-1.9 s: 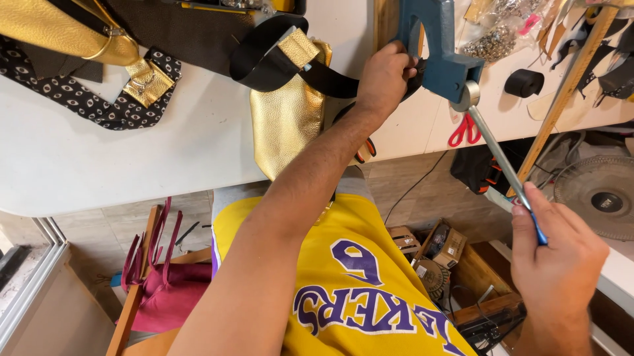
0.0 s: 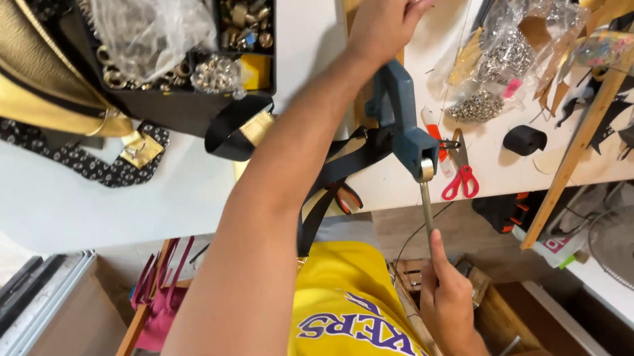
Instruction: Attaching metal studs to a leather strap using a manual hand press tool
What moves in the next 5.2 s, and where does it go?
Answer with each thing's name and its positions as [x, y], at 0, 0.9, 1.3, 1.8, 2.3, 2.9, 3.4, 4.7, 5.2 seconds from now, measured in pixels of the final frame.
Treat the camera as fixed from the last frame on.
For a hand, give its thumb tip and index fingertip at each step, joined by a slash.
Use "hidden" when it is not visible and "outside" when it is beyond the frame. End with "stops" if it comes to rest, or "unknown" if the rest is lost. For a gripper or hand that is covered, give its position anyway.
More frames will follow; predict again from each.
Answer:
blue manual hand press with lever: [408, 133] [412, 130] [412, 130] [412, 130] [414, 129] [416, 128] [414, 127] [395, 122] [443, 161]
black strap attached to gold pouch: [357, 158] [319, 144] [325, 141] [326, 142] [325, 142] [323, 142] [308, 147] [307, 146] [307, 142]
right hand: [428, 266]/[438, 234] [432, 271]/[444, 234] [469, 289]/[472, 236] [481, 290]/[483, 234] [481, 288]/[481, 234] [473, 285]/[475, 236] [447, 271]/[454, 234] [430, 266]/[435, 230] [504, 342]/[481, 290]

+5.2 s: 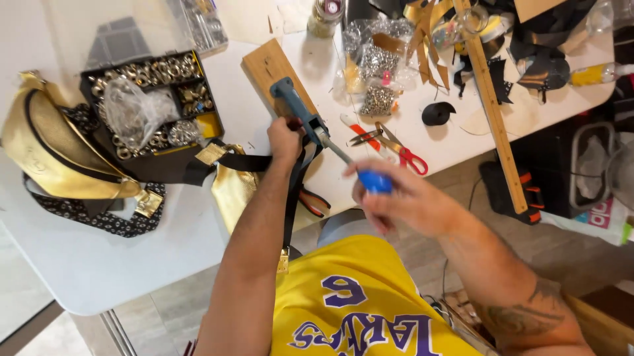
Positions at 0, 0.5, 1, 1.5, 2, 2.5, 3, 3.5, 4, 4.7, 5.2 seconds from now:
blue manual hand press with lever: [302, 114] [292, 82] [295, 105] stops
black strap attached to gold pouch: [260, 163] [296, 164] [328, 181] [326, 178] [330, 176] [323, 165] [320, 165] [317, 165] [317, 165] [313, 168] [313, 170]
small clear bag of metal studs: [377, 102] [377, 102] [377, 102] [377, 102] [377, 102] [377, 102] [378, 100] [378, 119] [377, 106] [368, 127] [368, 127]
left hand: [301, 129]/[300, 124] [303, 165]/[299, 159] [336, 173]/[334, 163] [333, 175]/[332, 161] [339, 175]/[336, 170] [335, 175]/[331, 172] [331, 178]/[327, 174] [324, 178]/[320, 175] [324, 179]/[319, 176] [323, 182]/[318, 180] [322, 184]/[317, 180]
right hand: [356, 194]/[342, 173] [314, 102]/[313, 75] [337, 170]/[331, 164] [335, 172]/[332, 168] [337, 173]/[335, 167] [402, 89]/[402, 82] [379, 81]/[381, 77] [389, 102]/[389, 102] [388, 97]/[392, 89] [385, 100]/[385, 101] [389, 97]/[392, 100]

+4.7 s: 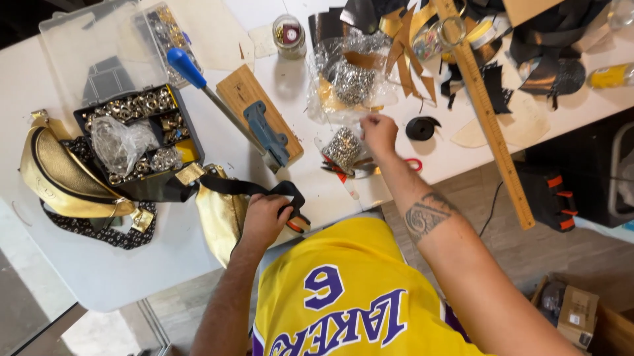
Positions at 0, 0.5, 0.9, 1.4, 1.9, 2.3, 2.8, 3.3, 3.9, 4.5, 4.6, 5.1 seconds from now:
black strap attached to gold pouch: [283, 193] [284, 194] [284, 195] [287, 196] [283, 197] [283, 196] [280, 197] [278, 200] [275, 200] [274, 199] [275, 200] [269, 199]
left hand: [292, 208]/[289, 204] [292, 209]/[289, 203] [290, 210]/[287, 205] [290, 209]/[288, 202] [285, 212]/[282, 206] [289, 211]/[285, 206] [285, 211]/[282, 205] [283, 214]/[281, 209] [277, 208]/[276, 206] [277, 210]/[277, 208] [276, 210]/[276, 207] [271, 206]/[271, 204]
right hand: [363, 119]/[364, 119] [368, 116]/[371, 119] [367, 111]/[367, 116] [363, 119]/[361, 110] [357, 108]/[360, 102] [358, 111]/[363, 111] [369, 113]/[363, 110] [369, 108]/[368, 106] [379, 109]/[371, 108] [370, 107]/[371, 104] [371, 107]/[373, 101] [382, 110]/[378, 108]

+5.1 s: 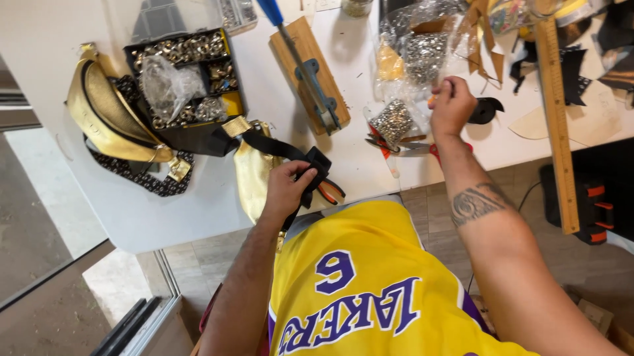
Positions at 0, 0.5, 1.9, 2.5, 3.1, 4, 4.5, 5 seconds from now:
black strap attached to gold pouch: [314, 162] [317, 157] [323, 156] [327, 161] [316, 170] [320, 168] stops
left hand: [315, 169]/[314, 168] [318, 160]/[317, 160] [331, 162]/[328, 162] [333, 173]/[330, 169] [321, 181]/[319, 178] [324, 178]/[323, 178] stops
right hand: [444, 83]/[440, 80] [339, 173]/[339, 168] [334, 166]/[344, 154] [334, 169]/[346, 152] [413, 135]/[414, 130] [430, 127]/[430, 117] [435, 123]/[439, 113] [430, 135]/[435, 129]

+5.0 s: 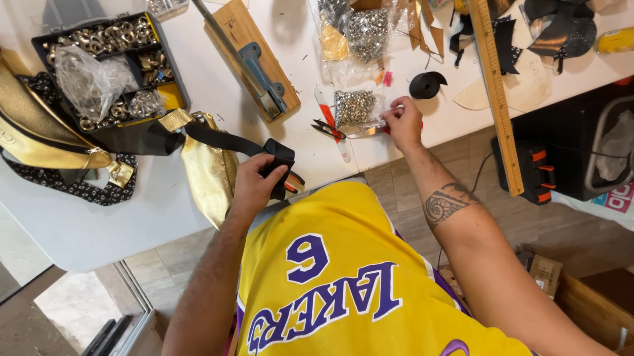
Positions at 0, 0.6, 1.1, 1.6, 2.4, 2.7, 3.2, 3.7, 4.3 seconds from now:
black strap attached to gold pouch: [276, 154] [277, 157] [275, 156] [273, 159] [236, 189] [232, 191] [242, 194] [275, 169] [276, 165]
left hand: [284, 166]/[282, 163] [286, 169]/[284, 166] [284, 170]/[282, 167] [283, 177]/[278, 170] [245, 216]/[259, 198] [236, 213]/[248, 194] [258, 223]/[269, 205] [269, 183]/[269, 180] [280, 190]/[275, 182]
right hand: [385, 114]/[389, 107] [380, 111]/[382, 107] [373, 109]/[376, 101] [380, 109]/[383, 106] [266, 195]/[268, 189] [260, 204]/[263, 196] [266, 204]/[267, 199] [348, 126]/[348, 121] [381, 55]/[382, 48]

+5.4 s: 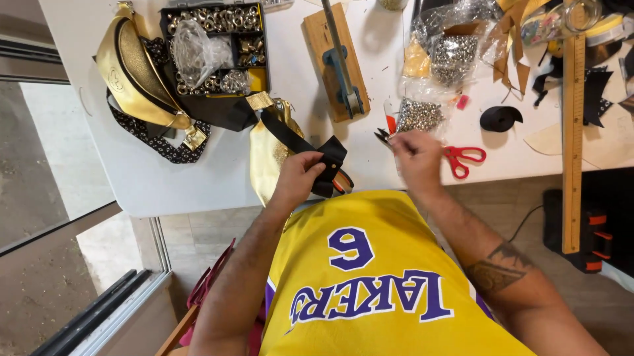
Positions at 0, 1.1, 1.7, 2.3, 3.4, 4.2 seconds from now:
black strap attached to gold pouch: [327, 158] [317, 153] [319, 164] [327, 167] [336, 173] [340, 176]
left hand: [324, 165]/[327, 156] [329, 166]/[332, 159] [330, 184]/[338, 175] [329, 187]/[331, 184] [327, 185]/[335, 185] [332, 190]/[340, 189]
right hand: [394, 140]/[393, 140] [339, 166]/[335, 164] [335, 184]/[326, 162] [438, 118]/[440, 114] [447, 138]/[445, 129] [438, 120]/[440, 109]

